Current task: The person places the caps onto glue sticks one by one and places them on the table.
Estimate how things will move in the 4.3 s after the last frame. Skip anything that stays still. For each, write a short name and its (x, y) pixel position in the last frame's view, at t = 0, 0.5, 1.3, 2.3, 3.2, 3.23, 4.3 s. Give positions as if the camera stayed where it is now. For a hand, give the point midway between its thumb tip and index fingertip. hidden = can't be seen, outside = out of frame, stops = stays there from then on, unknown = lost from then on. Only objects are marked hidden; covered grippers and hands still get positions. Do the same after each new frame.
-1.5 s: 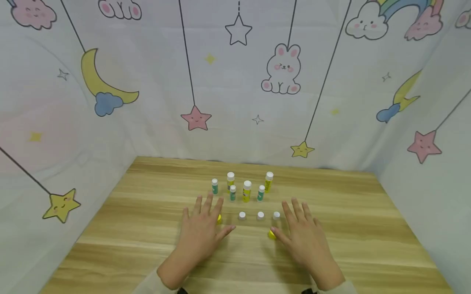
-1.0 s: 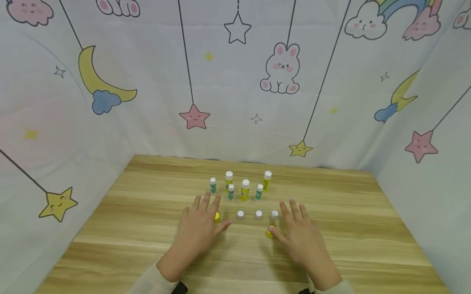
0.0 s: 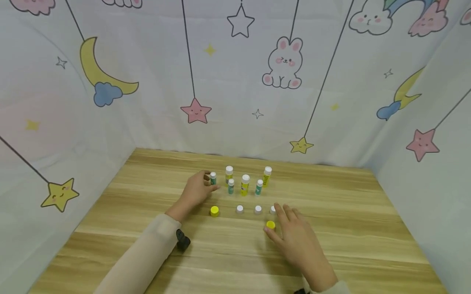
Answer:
teal glue stick: (213, 179) (214, 179) (214, 179) (214, 186) (211, 193) (211, 193) (216, 195)
left hand: (212, 178) (212, 180) (211, 181) (212, 189) (209, 196) (209, 196) (213, 197)
right hand: (265, 214) (263, 215) (265, 216) (269, 204) stops

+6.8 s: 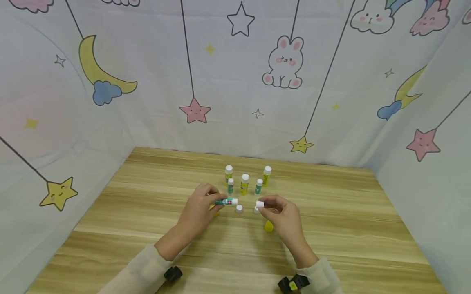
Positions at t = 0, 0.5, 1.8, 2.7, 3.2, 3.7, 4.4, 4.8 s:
teal glue stick: (227, 202) (230, 202) (235, 204) (237, 203) stops
left hand: (222, 201) (225, 202) (231, 202) (233, 202) (234, 202) stops

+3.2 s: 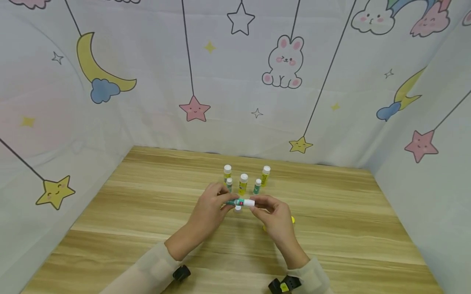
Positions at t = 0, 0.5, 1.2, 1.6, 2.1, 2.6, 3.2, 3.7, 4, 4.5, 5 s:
teal glue stick: (237, 203) (238, 203) (238, 203) (239, 204) (239, 204) (240, 204) (251, 203) (285, 203) (314, 203) (354, 201) (363, 206)
white glue stick cap: (250, 203) (250, 203) (250, 203) (251, 204) (251, 204) (252, 203) (264, 201) (298, 201) (325, 200) (362, 197) (372, 200)
left hand: (233, 202) (234, 202) (234, 203) (236, 204) (236, 204) (237, 205) (234, 206) (227, 203) (224, 202) (221, 201) (220, 200)
right hand: (247, 202) (246, 202) (245, 203) (246, 203) (246, 203) (248, 202) (260, 199) (293, 198) (320, 196) (354, 192) (363, 196)

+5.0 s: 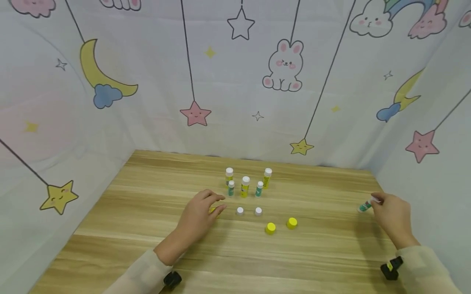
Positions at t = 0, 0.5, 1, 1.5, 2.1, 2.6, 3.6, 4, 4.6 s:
left hand: (222, 203) (222, 201) (224, 193) (226, 189) (227, 189) (230, 190) (229, 189) stops
right hand: (365, 197) (365, 196) (368, 197) (347, 200) (311, 206) (300, 209) (297, 209) (295, 209) (287, 208)

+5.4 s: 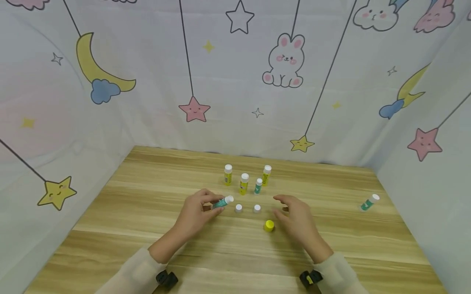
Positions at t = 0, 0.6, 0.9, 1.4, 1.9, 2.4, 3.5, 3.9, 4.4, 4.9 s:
teal glue stick: (222, 203) (223, 209) (223, 210) (223, 212) (223, 213) (223, 213) (231, 207) (231, 208) (233, 208) (235, 209)
white glue stick cap: (257, 208) (257, 208) (257, 208) (257, 207) (257, 208) (261, 209) (270, 210) (271, 210) (268, 211) (259, 211)
left hand: (221, 203) (221, 210) (221, 213) (222, 214) (222, 215) (222, 214) (226, 208) (227, 208) (228, 208) (231, 209)
right hand: (269, 203) (252, 202) (250, 205) (248, 207) (249, 207) (253, 208) (264, 209) (266, 209) (263, 210) (255, 209)

